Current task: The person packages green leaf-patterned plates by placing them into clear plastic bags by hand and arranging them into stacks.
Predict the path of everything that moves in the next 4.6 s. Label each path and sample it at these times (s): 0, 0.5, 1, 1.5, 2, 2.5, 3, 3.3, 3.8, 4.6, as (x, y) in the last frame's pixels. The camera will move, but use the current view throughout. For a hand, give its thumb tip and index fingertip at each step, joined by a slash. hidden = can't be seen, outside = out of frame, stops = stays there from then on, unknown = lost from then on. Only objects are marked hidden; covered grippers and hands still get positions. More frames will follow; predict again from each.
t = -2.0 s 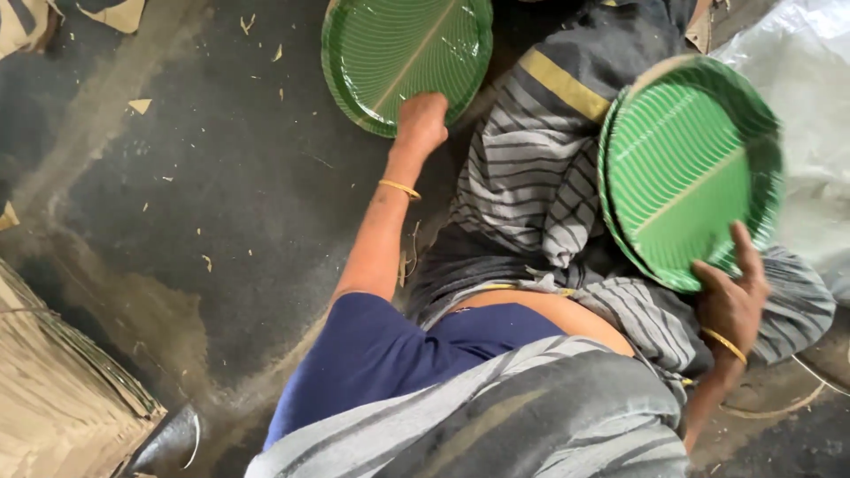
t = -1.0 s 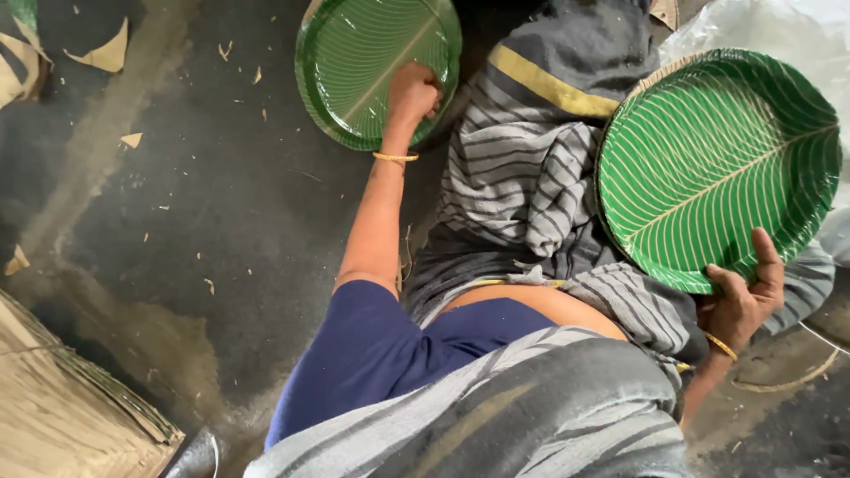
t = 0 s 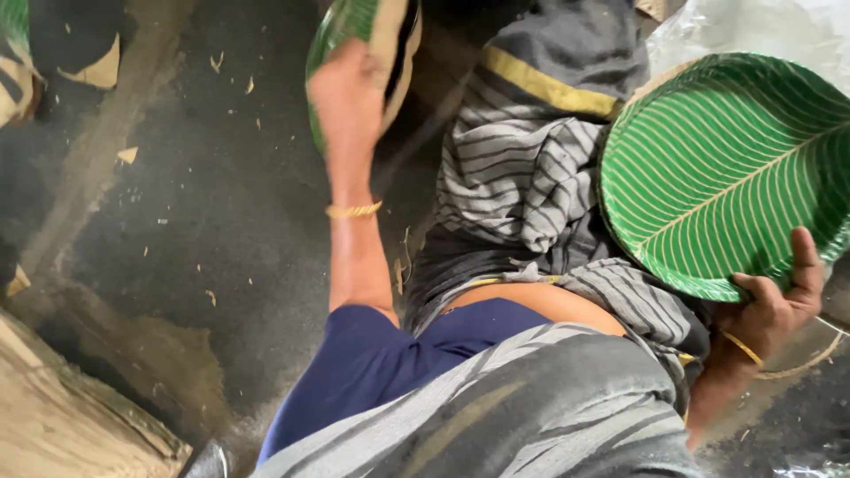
stack of green leaf-patterned plates: (728, 175) outside outside outside outside outside outside outside (813, 239) (743, 180)
green leaf-patterned plate: (361, 64) (768, 155) (729, 156) (715, 159) (728, 159) (724, 165) (721, 169) (707, 173) (721, 178) (392, 88)
left hand: (373, 67)/(373, 66) (764, 244)/(775, 237) (782, 251)/(800, 250) (761, 263)/(768, 263) (796, 277)/outside (774, 273)/(842, 249) (810, 283)/(833, 272) (758, 270)/(781, 265) (728, 252)/(751, 253) (620, 179)/(607, 80)
right hand: (744, 279)/(804, 229) (809, 256)/(828, 230) (798, 270)/(830, 243) (771, 285)/(823, 247) (760, 295)/(813, 247) (829, 316)/(815, 257) (810, 320)/(800, 275) (760, 295)/(770, 285) (785, 309)/(801, 290) (744, 276)/(751, 268)

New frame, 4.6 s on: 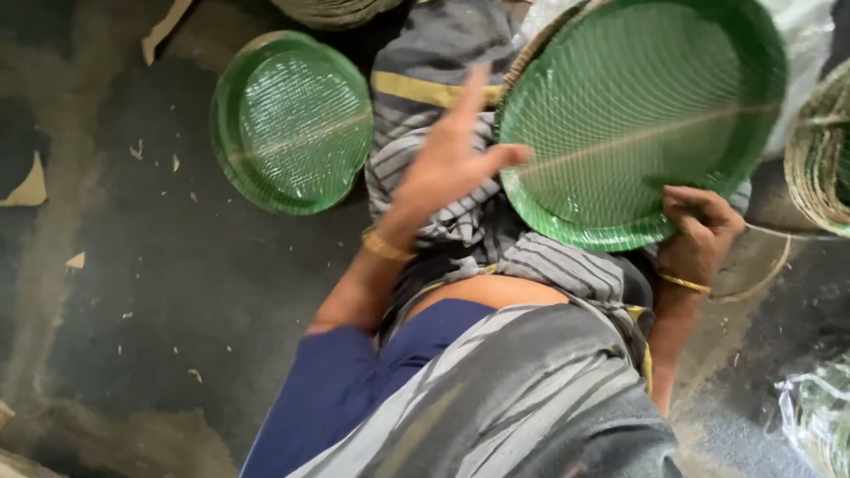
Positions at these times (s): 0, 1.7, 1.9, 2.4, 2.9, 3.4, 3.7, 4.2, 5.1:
stack of green leaf-patterned plates: (640, 122) (664, 144) (669, 147) (660, 143) (658, 136) (637, 147) (618, 136) (725, 95) (695, 113)
small bunch of green leaf-patterned plates: hidden hidden hidden outside outside (754, 122) (710, 137) (824, 142) (743, 79)
right hand: (671, 207)/(672, 198) (677, 232)/(686, 214) (676, 234)/(686, 216) (673, 230)/(681, 212) (678, 216)/(692, 193) (682, 214)/(691, 199) (684, 212)/(690, 198) (675, 175)/(679, 138) (680, 154)/(666, 146)

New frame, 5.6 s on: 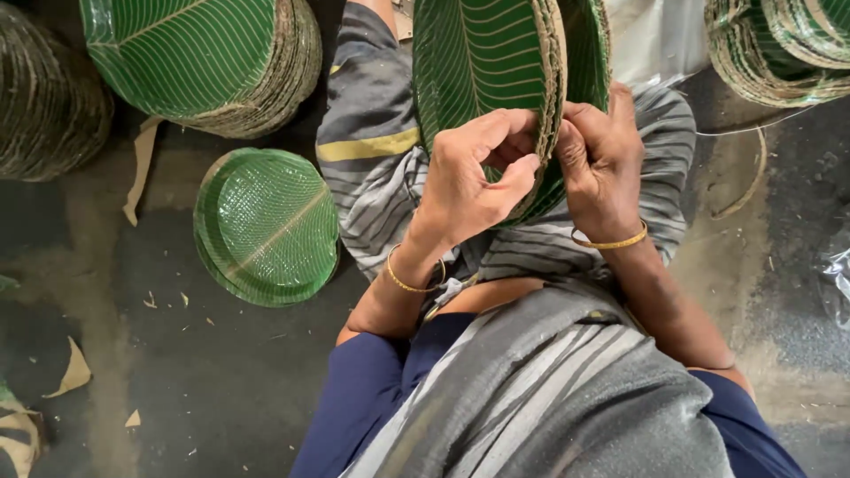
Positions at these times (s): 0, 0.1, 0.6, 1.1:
stack of green leaf-patterned plates: (579, 86) (578, 89) (578, 93) (574, 57)
small bunch of green leaf-patterned plates: (491, 90) (491, 93) (491, 96) (517, 56)
left hand: (530, 158)/(540, 122) (525, 160)/(542, 125) (509, 165)/(535, 140) (527, 150)/(522, 142)
right hand: (553, 122)/(547, 109) (555, 126)/(548, 112) (508, 179)/(543, 128) (530, 193)/(556, 170)

